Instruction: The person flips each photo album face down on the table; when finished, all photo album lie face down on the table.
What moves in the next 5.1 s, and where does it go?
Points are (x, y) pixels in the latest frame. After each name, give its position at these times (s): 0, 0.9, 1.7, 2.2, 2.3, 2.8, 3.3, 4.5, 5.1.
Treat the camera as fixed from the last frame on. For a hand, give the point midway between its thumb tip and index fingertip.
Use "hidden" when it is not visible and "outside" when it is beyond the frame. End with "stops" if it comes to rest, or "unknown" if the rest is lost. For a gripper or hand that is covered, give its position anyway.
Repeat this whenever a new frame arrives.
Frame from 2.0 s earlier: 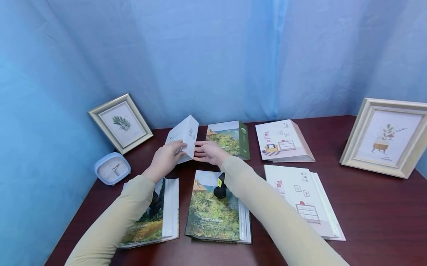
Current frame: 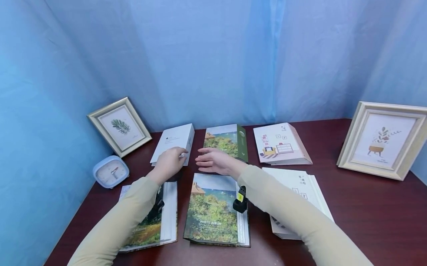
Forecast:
green photo album with seaside painting cover: (216, 210) (216, 210) (216, 210) (216, 209) (217, 209) (216, 209) (215, 207) (205, 200) (210, 197)
left hand: (192, 155) (191, 165) (200, 182) (204, 184) (204, 185) (205, 185) (205, 184) (194, 173) (200, 171)
right hand: (203, 153) (226, 175) (240, 191) (240, 191) (240, 192) (238, 193) (235, 192) (218, 185) (218, 176)

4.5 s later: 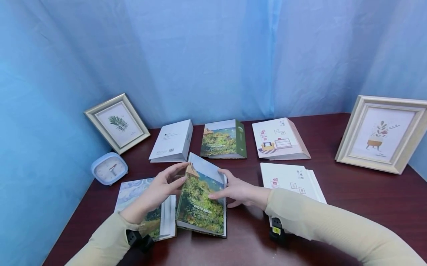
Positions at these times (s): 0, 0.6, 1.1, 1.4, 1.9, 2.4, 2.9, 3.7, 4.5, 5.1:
green photo album with seaside painting cover: (204, 197) (209, 193) (214, 191) (216, 190) (220, 190) (226, 189) (234, 187) (229, 188) (220, 188) (219, 190)
left hand: (193, 170) (198, 168) (204, 167) (207, 167) (215, 172) (221, 169) (230, 176) (238, 193) (232, 197) (234, 199)
right hand: (217, 181) (216, 173) (218, 170) (220, 168) (227, 163) (235, 163) (243, 162) (243, 167) (241, 173) (241, 177)

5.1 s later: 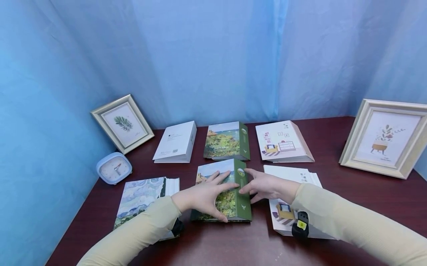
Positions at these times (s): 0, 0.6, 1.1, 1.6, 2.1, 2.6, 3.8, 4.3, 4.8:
white and pink photo album with room illustration: (302, 201) (302, 201) (302, 201) (302, 201) (302, 201) (302, 201) (301, 201) (297, 196) (291, 193)
right hand: (245, 179) (248, 177) (257, 172) (282, 169) (305, 172) (315, 178) (316, 185) (312, 182) (304, 181)

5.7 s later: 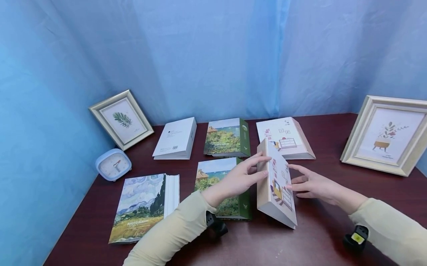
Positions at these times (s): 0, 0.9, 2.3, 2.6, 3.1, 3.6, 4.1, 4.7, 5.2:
white and pink photo album with room illustration: (276, 184) (273, 183) (302, 187) (301, 186) (301, 187) (302, 187) (303, 190) stops
left hand: (273, 165) (275, 165) (300, 189) (300, 192) (303, 194) (305, 200) unknown
right hand: (289, 175) (285, 161) (314, 166) (314, 168) (317, 170) (320, 173) (322, 175) (323, 181) (325, 184)

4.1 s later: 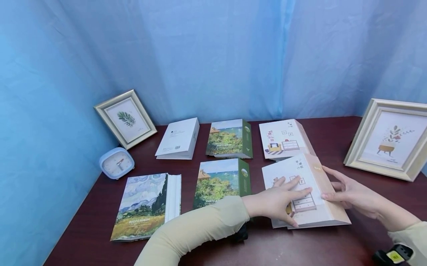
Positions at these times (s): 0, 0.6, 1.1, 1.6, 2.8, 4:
right hand: (325, 177) (326, 184) (328, 187) (329, 188) (307, 176) (239, 163)

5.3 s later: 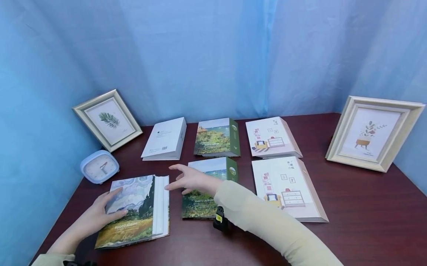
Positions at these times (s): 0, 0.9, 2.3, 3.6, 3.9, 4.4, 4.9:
green photo album with wheat field painting cover: (135, 211) (135, 210) (134, 201) (148, 195) stops
left hand: (131, 198) (132, 194) (124, 179) (148, 174) (151, 177) (153, 182) (153, 192)
right hand: (171, 176) (161, 196) (160, 193) (158, 170) (158, 168) (163, 173) (164, 173)

